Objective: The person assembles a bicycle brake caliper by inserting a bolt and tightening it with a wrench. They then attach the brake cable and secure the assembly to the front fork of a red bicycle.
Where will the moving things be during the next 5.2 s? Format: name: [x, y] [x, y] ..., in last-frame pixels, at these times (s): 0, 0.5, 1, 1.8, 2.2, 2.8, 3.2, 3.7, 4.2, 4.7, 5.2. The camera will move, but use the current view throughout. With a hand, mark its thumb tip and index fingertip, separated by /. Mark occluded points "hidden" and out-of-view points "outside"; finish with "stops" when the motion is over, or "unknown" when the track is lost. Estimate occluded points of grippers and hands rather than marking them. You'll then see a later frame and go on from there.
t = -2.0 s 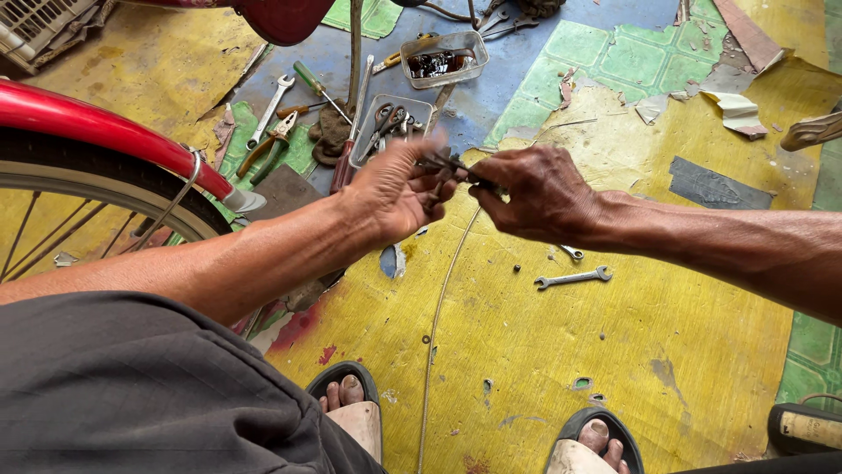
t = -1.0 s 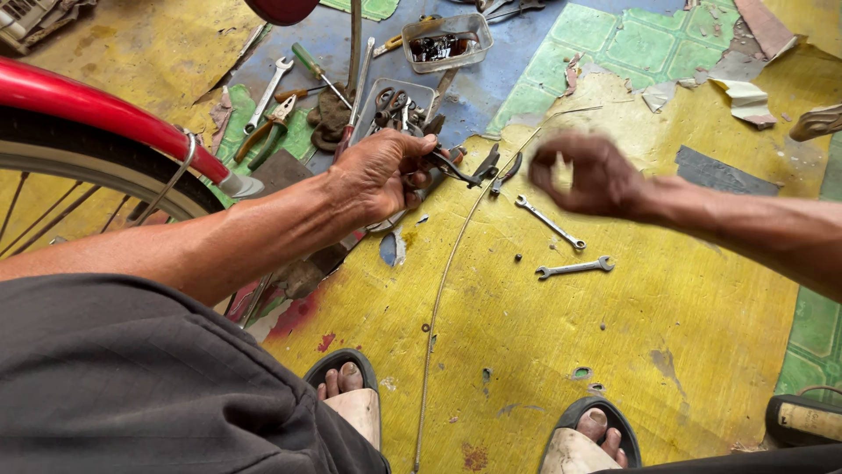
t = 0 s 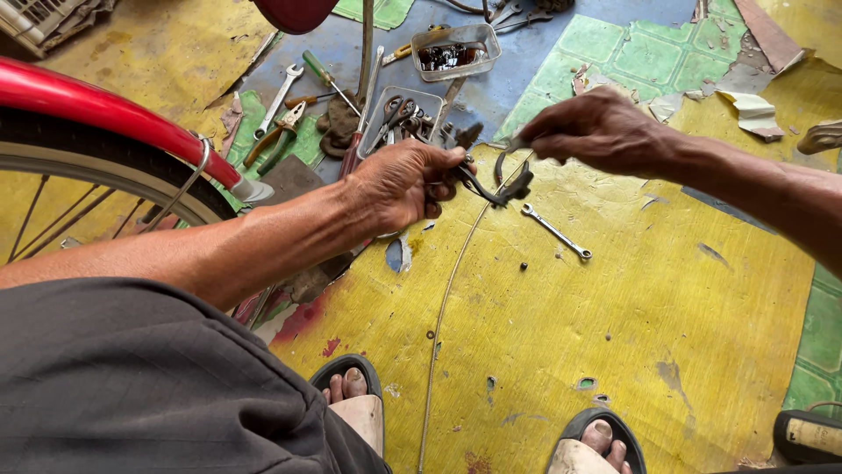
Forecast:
black bicycle brake caliper: [471, 175] [476, 183] [470, 187] [461, 170] [475, 174] [477, 183] [475, 185] [460, 168] [437, 143] [471, 165] [470, 177]
double open-end wrench: [517, 144] [504, 169] [496, 178] [496, 155] [504, 158] [505, 168] [500, 172] [515, 195] [514, 178] [501, 149] [531, 169]
left hand: [462, 151]/[465, 169] [471, 159]/[472, 176] [462, 162]/[457, 176] [453, 141]/[453, 156] [468, 149]/[470, 165] [468, 157]/[468, 171] [468, 157]/[466, 173] [461, 147]/[448, 151] [450, 139]/[434, 145] [463, 141]/[461, 156] [459, 151]/[464, 166]
right hand: [533, 148]/[518, 139] [516, 173]/[505, 170] [506, 182]/[498, 181] [506, 161]/[504, 161] [513, 160]/[504, 161] [520, 171]/[507, 173] [512, 181]/[502, 180] [485, 176]/[494, 186] [488, 157]/[493, 174] [509, 154]/[508, 162] [501, 169]/[508, 182]

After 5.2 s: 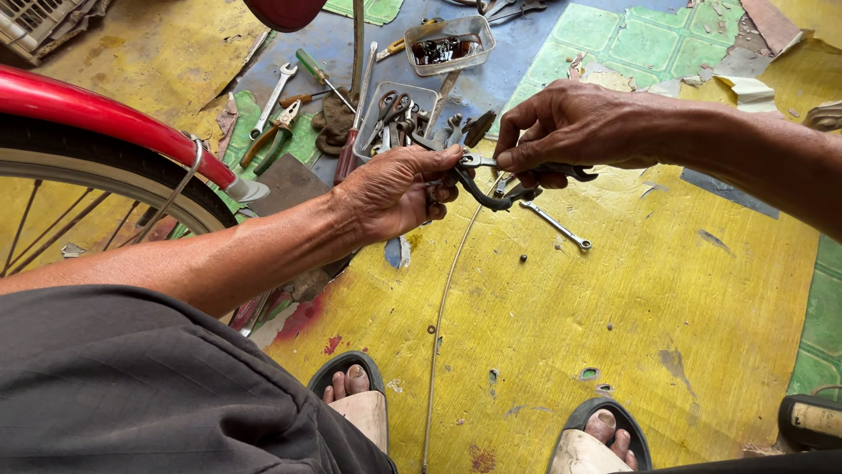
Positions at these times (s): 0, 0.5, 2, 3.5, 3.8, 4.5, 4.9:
black bicycle brake caliper: [467, 175] [459, 168] [468, 162] [447, 133] [468, 125] [481, 157] [478, 162]
double open-end wrench: [526, 166] [516, 182] [524, 167] [528, 118] [505, 109] [524, 105] [513, 113]
left hand: [455, 149]/[460, 164] [453, 143]/[450, 160] [462, 136]/[457, 153] [436, 104]/[433, 124] [462, 96]/[466, 112] [481, 125]/[483, 151] [479, 127]/[479, 156]
right hand: [497, 166]/[505, 178] [486, 169]/[499, 182] [500, 155]/[506, 175] [507, 108]/[508, 123] [513, 117]/[513, 123] [515, 126]/[506, 117] [511, 137]/[501, 125]

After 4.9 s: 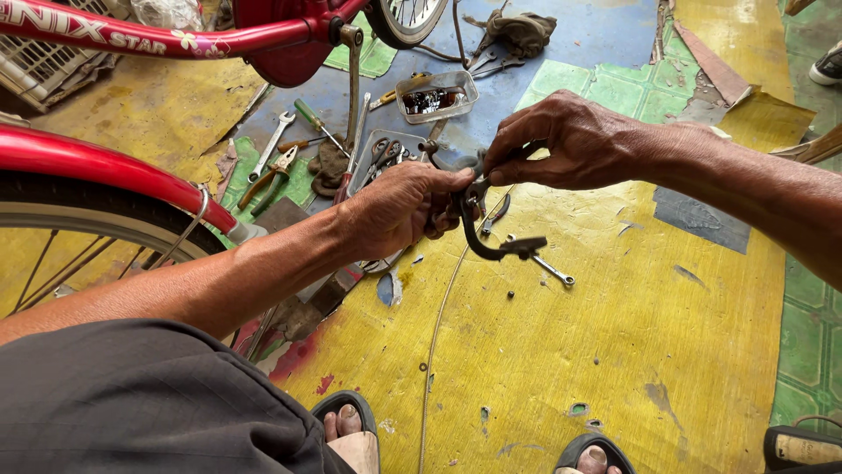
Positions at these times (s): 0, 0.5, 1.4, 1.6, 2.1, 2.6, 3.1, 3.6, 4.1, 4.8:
black bicycle brake caliper: [468, 205] [486, 154] [476, 160] [477, 163] [465, 140] [487, 161] [493, 179] [493, 180] [495, 184] [487, 184]
double open-end wrench: [497, 163] [522, 118] [499, 153] [498, 158] [523, 192] [526, 148] [538, 157] [550, 154] [534, 165] [523, 168]
left hand: [469, 175]/[469, 200] [494, 107]/[491, 132] [480, 118]/[474, 143] [478, 124]/[469, 146] [467, 115]/[458, 134] [491, 126]/[484, 146] [504, 138]/[497, 165] [502, 138]/[492, 161] [505, 145]/[497, 166] [496, 147]/[491, 167]
right hand: [496, 184]/[487, 173] [523, 131]/[513, 123] [506, 155]/[502, 159] [505, 161]/[502, 162] [495, 159]/[492, 165] [538, 155]/[531, 148] [540, 166]/[527, 157] [539, 166]/[527, 157] [539, 177]/[527, 168] [533, 178]/[521, 169]

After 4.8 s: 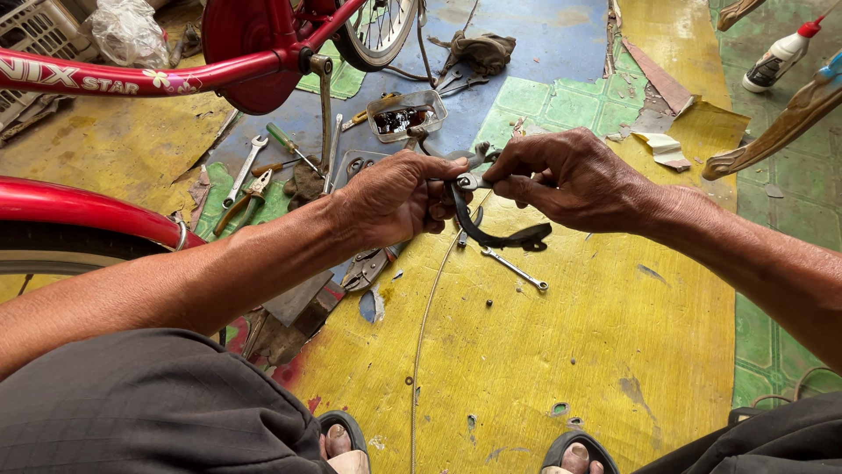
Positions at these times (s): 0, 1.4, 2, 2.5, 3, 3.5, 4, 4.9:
black bicycle brake caliper: [459, 196] [454, 191] [450, 171] [488, 131] [455, 122] [444, 123] [487, 151] [497, 159]
double open-end wrench: [489, 180] [517, 184] [507, 170] [510, 151] [514, 141] [517, 132] [538, 130] [521, 144]
left hand: [466, 163]/[462, 181] [455, 150]/[449, 165] [445, 115]/[453, 165] [465, 126]/[458, 119] [498, 152]/[449, 91] [464, 139]/[464, 116] [466, 106]/[501, 134] [452, 101]/[507, 162]
right hand: [499, 189]/[488, 181] [513, 270]/[492, 126] [516, 237]/[493, 157] [529, 183]/[490, 140] [473, 197]/[455, 163] [526, 147]/[516, 137] [542, 141]/[546, 130] [530, 153]/[534, 143]

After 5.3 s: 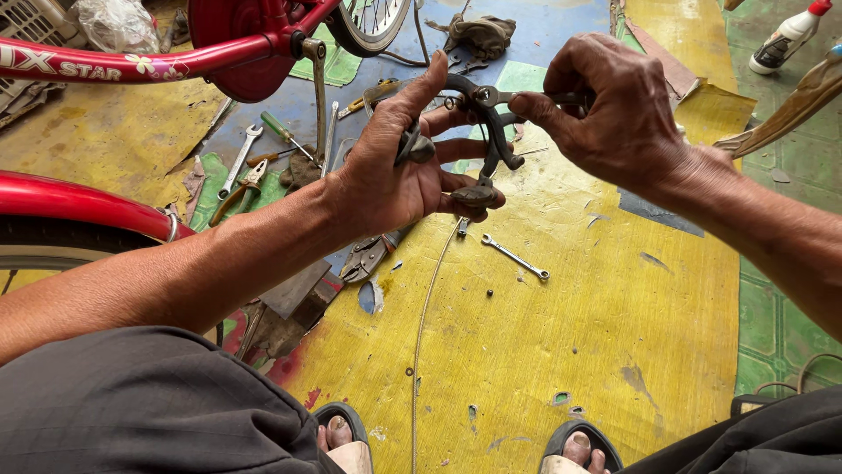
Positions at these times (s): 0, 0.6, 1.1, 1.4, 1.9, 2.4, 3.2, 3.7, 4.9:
black bicycle brake caliper: [485, 118] [467, 139] [467, 125] [436, 105] [452, 107] [467, 98] [470, 112] [462, 105] [463, 162]
double open-end wrench: [533, 97] [480, 131] [487, 109] [513, 110] [501, 139] [492, 149] [483, 107] [491, 135] [466, 166]
left hand: [430, 59]/[483, 107] [434, 94]/[471, 128] [461, 87]/[482, 109] [426, 90]/[444, 104] [446, 132]/[462, 113] [466, 129]/[486, 121] [432, 61]/[482, 96] [450, 87]/[476, 101] [441, 121]/[472, 160]
right hand: [516, 107]/[557, 100] [485, 139]/[508, 164] [500, 121]/[531, 136] [493, 135]/[508, 145] [471, 169]/[475, 171] [463, 175]/[466, 179] [497, 111]/[499, 133] [494, 105]/[484, 136] [483, 162]/[474, 190]

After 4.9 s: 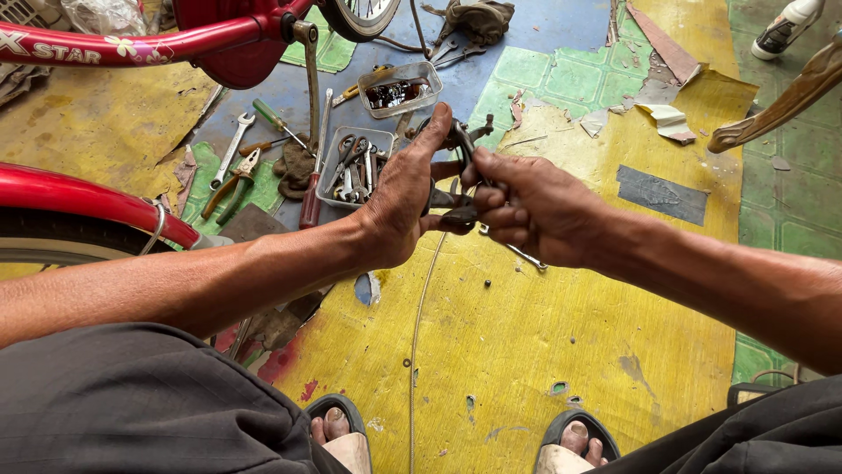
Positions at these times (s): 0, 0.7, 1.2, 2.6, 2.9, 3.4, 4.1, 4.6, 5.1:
black bicycle brake caliper: [462, 149] [443, 124] [455, 122] [436, 78] [441, 82] [449, 99] [448, 121] [447, 125] [446, 130]
double open-end wrench: [470, 147] [515, 282] [523, 293] stops
small dark nut: [487, 283] [487, 283] hidden [462, 67] [464, 70] [472, 88] hidden hidden [469, 128]
left hand: [439, 106]/[471, 147] [421, 83]/[446, 115] [460, 101]/[465, 120] [453, 95]/[449, 57] [451, 100]/[446, 67] [459, 120]/[461, 90] [456, 140]/[455, 114] [455, 142]/[455, 115] [448, 151]/[450, 121]
right hand: [483, 149]/[474, 178] [516, 283]/[534, 294] [489, 284]/[492, 274] [467, 78]/[473, 66] [468, 81]/[468, 75] [486, 79]/[473, 126] [475, 105]/[466, 144] [473, 100]/[471, 141] [487, 102]/[473, 141]

